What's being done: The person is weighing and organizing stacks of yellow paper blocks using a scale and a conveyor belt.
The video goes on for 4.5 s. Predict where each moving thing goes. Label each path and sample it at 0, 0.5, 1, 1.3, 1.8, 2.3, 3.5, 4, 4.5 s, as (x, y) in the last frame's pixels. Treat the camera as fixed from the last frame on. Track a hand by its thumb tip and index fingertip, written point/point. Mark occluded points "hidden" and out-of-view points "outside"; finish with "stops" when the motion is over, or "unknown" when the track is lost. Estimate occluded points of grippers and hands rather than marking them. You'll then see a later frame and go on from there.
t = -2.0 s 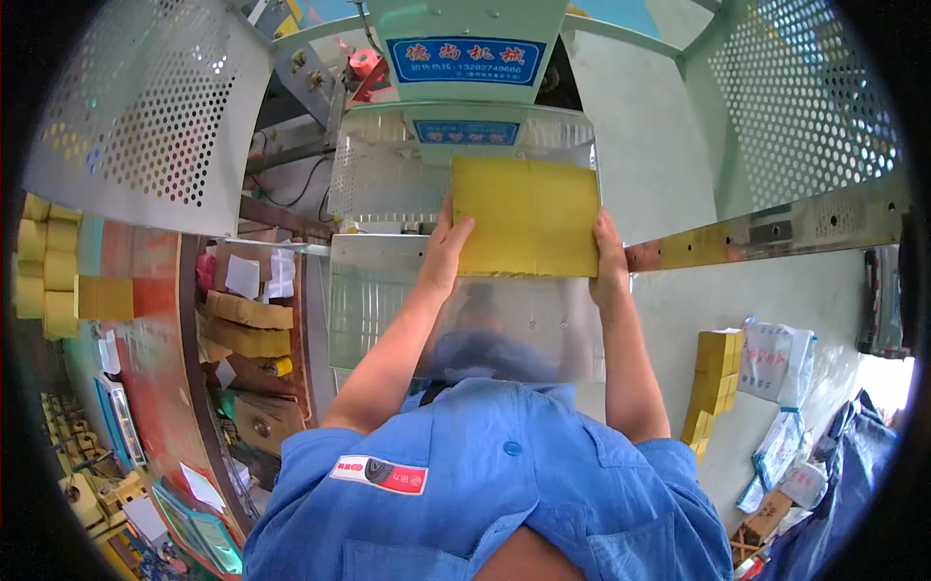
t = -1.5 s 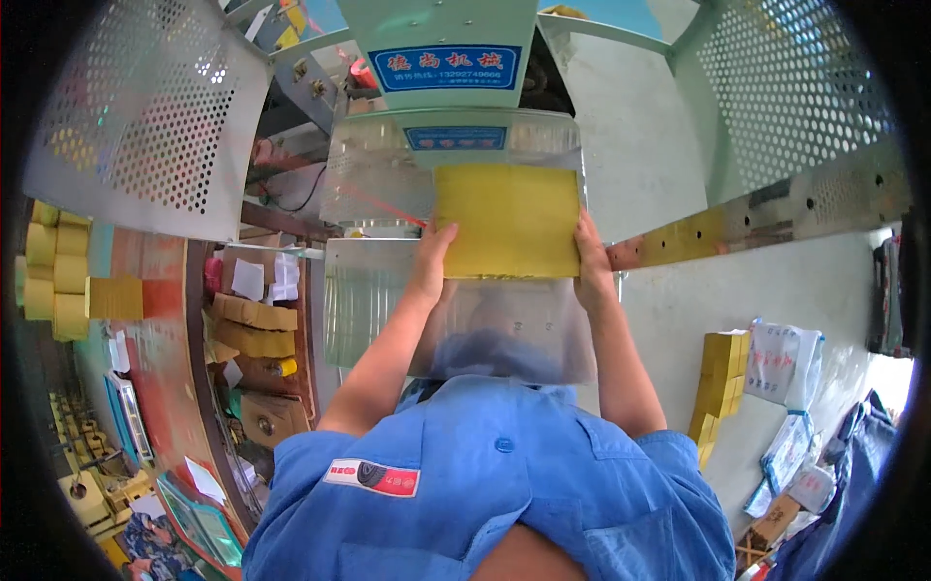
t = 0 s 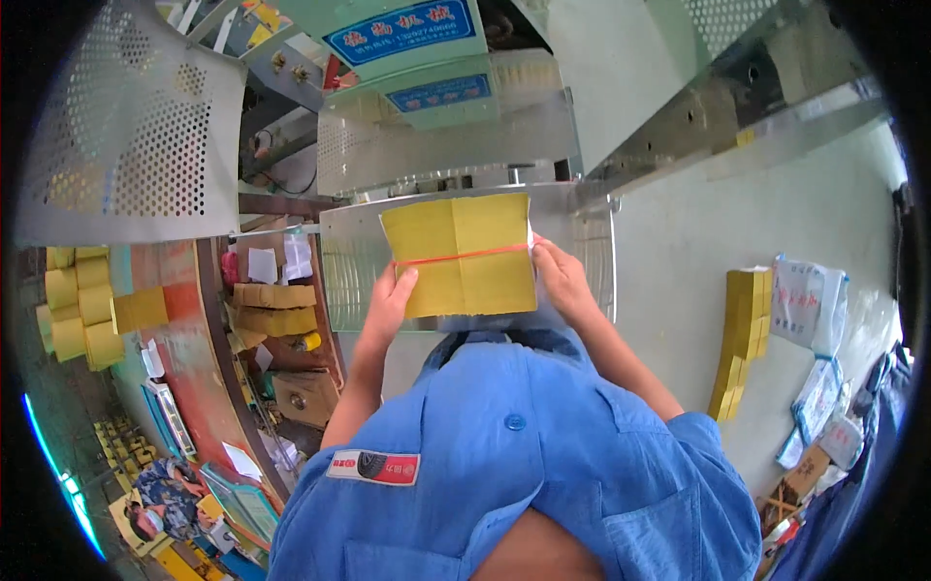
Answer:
yellow paper block: (461, 256) (465, 264) (613, 395) (694, 465) (765, 447) (775, 406) (787, 386) hidden hidden
left hand: (414, 270)/(415, 257) (387, 240)/(404, 240) (564, 304)/(568, 302) (698, 403)/(691, 401) (765, 395)/(756, 394) (768, 382)/(759, 376) (768, 387)/(760, 388) (732, 424)/(727, 414) (581, 511)/(572, 502)
right hand: (537, 251)/(525, 235) (546, 234)/(533, 232) (618, 379)/(611, 369) (665, 444)/(662, 438) (729, 452)/(728, 445) (742, 417)/(740, 412) (767, 396)/(766, 386) (777, 394)/(768, 394) (614, 487)/(602, 488)

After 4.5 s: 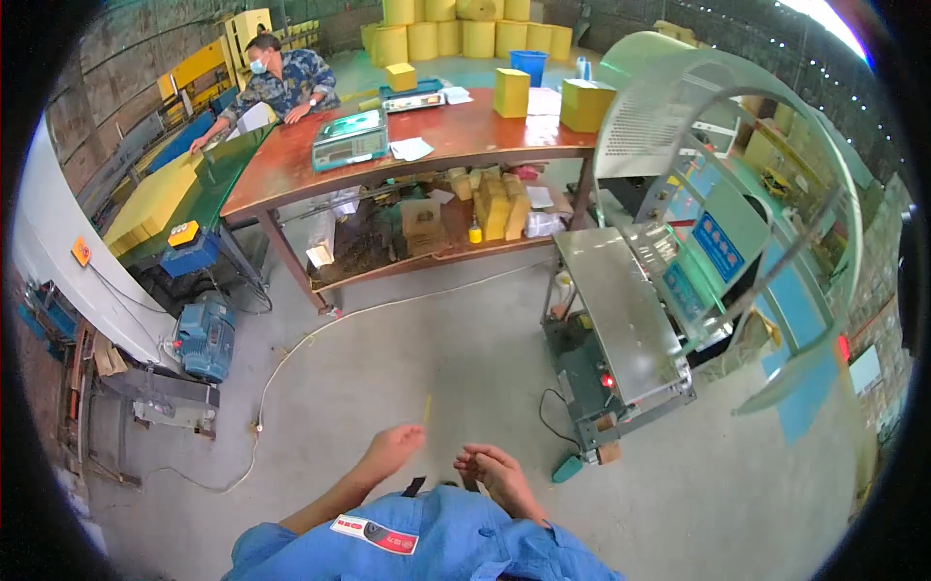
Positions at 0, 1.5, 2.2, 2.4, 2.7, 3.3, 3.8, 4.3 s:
left hand: (426, 440)/(425, 433) (418, 152)/(419, 158) stops
right hand: (483, 457)/(470, 450) (426, 157)/(427, 159) stops

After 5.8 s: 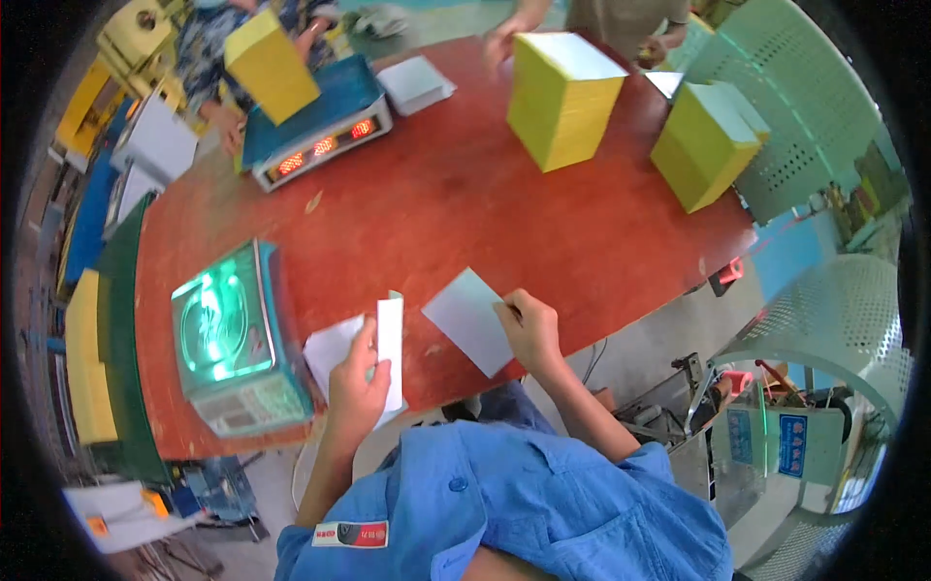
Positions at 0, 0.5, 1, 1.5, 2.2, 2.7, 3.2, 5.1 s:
yellow paper block: (704, 148) (704, 148) (704, 148) (704, 148) (696, 205) (643, 296) (648, 268) (657, 523)
white paper sheet: (471, 321) (558, 291) (605, 271) (707, 238) (670, 260) (639, 366) (650, 375) (670, 563)
white paper sheets: (390, 352) (639, 136) (723, 108) (585, 124) (707, 176) (648, 231) (360, 340) hidden
left hand: (383, 358)/(366, 315) (611, 142)/(616, 127) (706, 103)/(710, 94) (581, 102)/(574, 93) (708, 141)/(709, 141) (606, 187)/(622, 171) (326, 332)/(322, 310) (658, 486)/(661, 477)
right hand: (502, 306)/(506, 307) (585, 274)/(584, 270) (632, 272)/(629, 266) (727, 231)/(728, 217) (698, 266)/(696, 257) (658, 350)/(652, 357) (662, 359)/(655, 357) (665, 563)/(674, 549)

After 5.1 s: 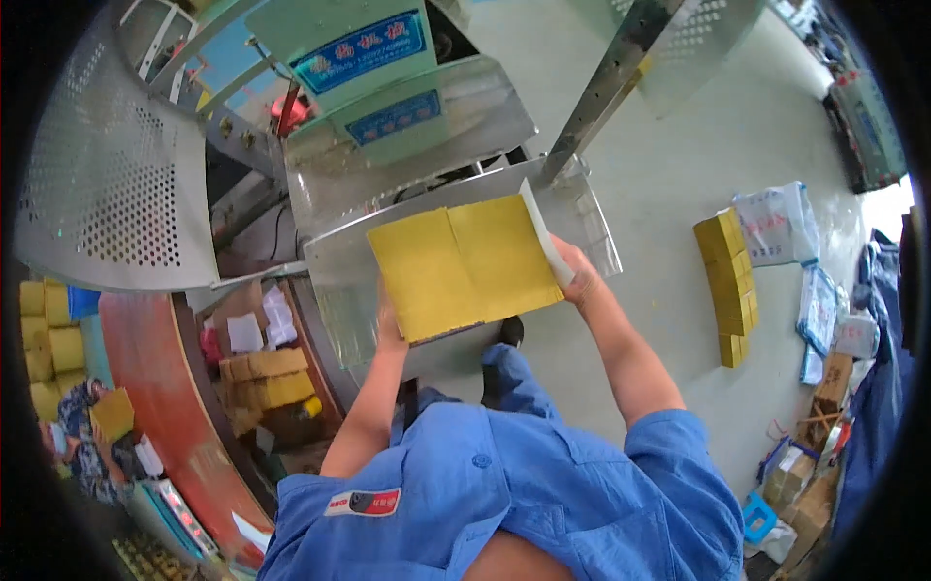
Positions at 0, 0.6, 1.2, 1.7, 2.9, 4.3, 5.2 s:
yellow paper block: (465, 267) (458, 275) (464, 271) (461, 271) (479, 195) (470, 231) (465, 228)
white paper sheet: (545, 235) (540, 251) (541, 232) (523, 215) hidden hidden hidden
left hand: (397, 283)/(401, 266) (365, 278)/(388, 268) (384, 276)/(393, 267) (394, 275)/(406, 276) (475, 245)/(440, 215) (412, 235)/(412, 237) (386, 243)/(410, 229)
right hand: (539, 251)/(521, 231) (541, 256)/(532, 235) (549, 241)/(535, 237) (533, 236)/(516, 228) (494, 188)/(500, 123) (533, 197)/(536, 193) (533, 189)/(515, 179)

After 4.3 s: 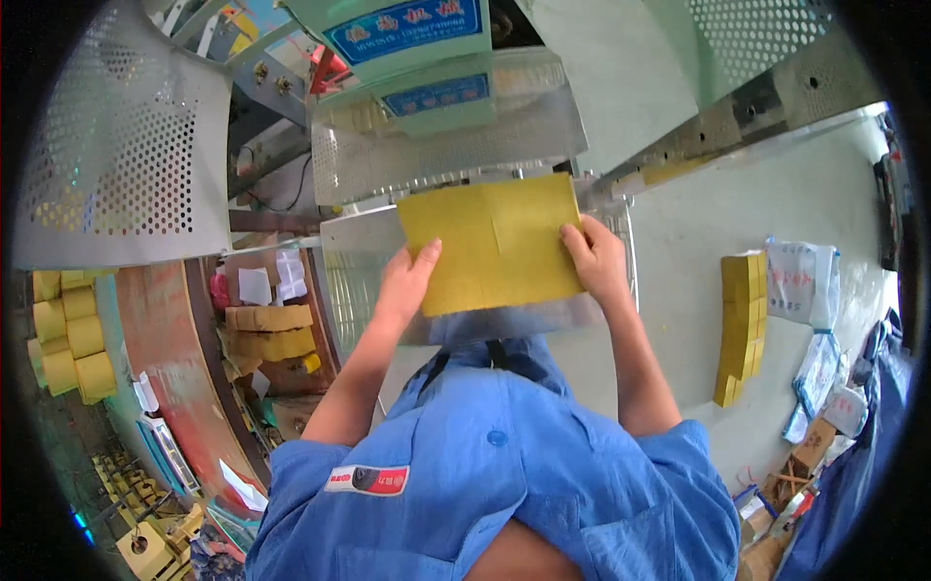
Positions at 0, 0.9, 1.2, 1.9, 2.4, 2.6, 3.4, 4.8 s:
yellow paper block: (493, 244) (490, 234) (490, 173) (492, 167) (503, 162) (507, 167) (496, 194) (517, 266)
left hand: (431, 240)/(432, 236) (403, 243)/(431, 227) (410, 181)/(428, 168) (429, 186)/(431, 165) (431, 180)/(435, 163) (442, 177)/(450, 162) (410, 211)/(423, 197) (430, 249)/(444, 245)
right hand: (566, 225)/(569, 218) (568, 214)/(552, 196) (573, 151)/(558, 141) (574, 156)/(553, 139) (572, 152)/(556, 137) (579, 153)/(560, 145) (550, 185)/(544, 169) (560, 238)/(549, 247)

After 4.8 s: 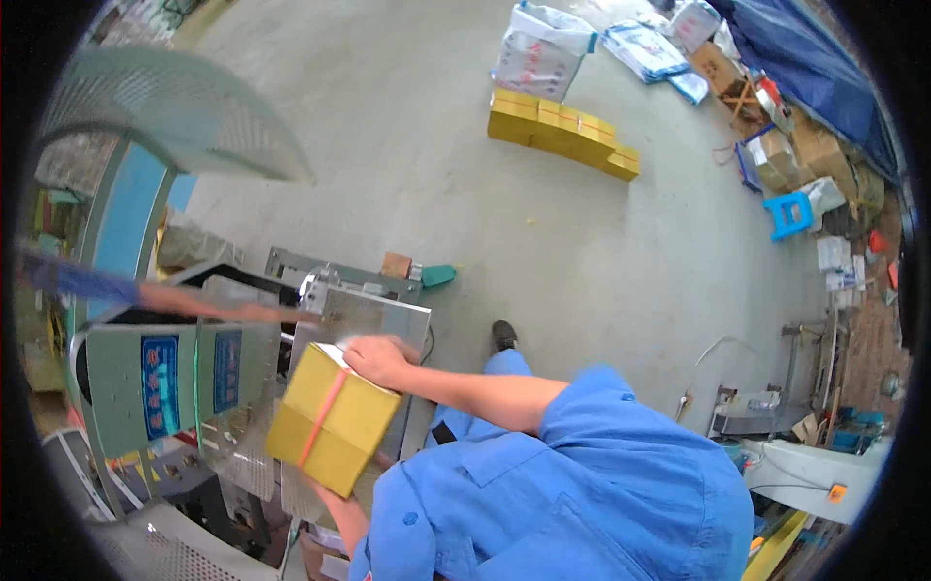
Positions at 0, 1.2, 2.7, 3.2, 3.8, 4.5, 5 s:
yellow paper block: (333, 418) (654, 178) (617, 165) (581, 139) (581, 139) (581, 139) hidden
left hand: (320, 456)/(327, 441) (642, 131)/(636, 139) (620, 153)/(606, 154) (575, 176)/(572, 186) (651, 256)/(650, 255) (550, 354)/(532, 368) (433, 313)/(383, 336)
right hand: (345, 355)/(356, 361) (692, 172)/(677, 176) (641, 172)/(640, 175) (640, 195)/(635, 192) (616, 158)/(610, 161) (520, 280)/(518, 285) (403, 286)/(389, 284)

